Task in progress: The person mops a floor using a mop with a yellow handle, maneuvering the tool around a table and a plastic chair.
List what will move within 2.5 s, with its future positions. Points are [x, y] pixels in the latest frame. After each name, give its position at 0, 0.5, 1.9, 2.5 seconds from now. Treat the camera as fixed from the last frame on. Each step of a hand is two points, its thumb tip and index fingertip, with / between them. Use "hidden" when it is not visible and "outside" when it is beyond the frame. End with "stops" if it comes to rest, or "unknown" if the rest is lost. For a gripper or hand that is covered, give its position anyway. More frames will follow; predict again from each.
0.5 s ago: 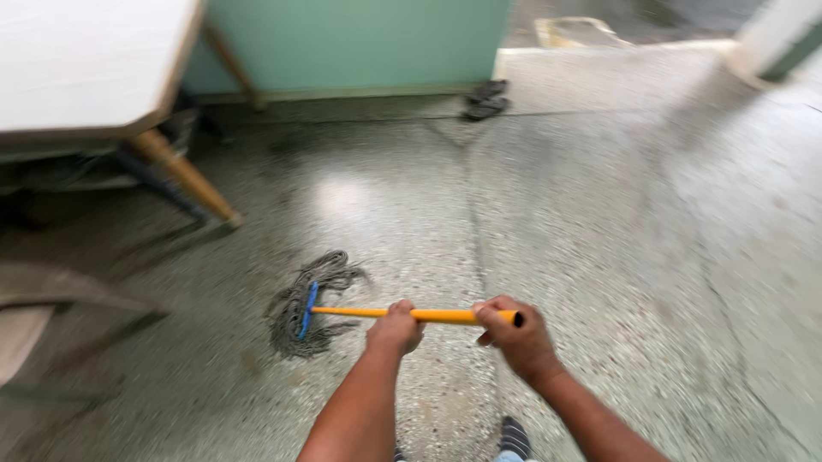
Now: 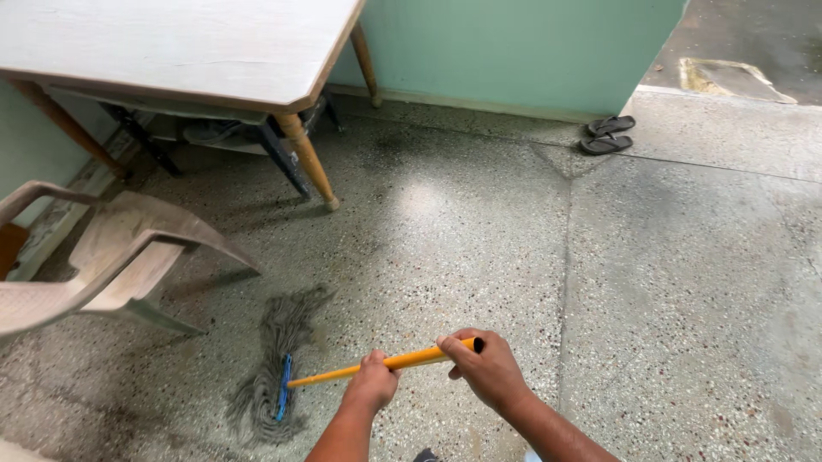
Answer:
string mop with yellow handle: [337, 373] [499, 286] [407, 221] [538, 217]
left hand: [396, 369]/[384, 361] [548, 308]/[536, 298] [459, 243]/[447, 238] [588, 253]/[580, 246]
right hand: [442, 339]/[443, 350] [654, 247]/[641, 269] [512, 193]/[510, 210] [704, 190]/[684, 222]

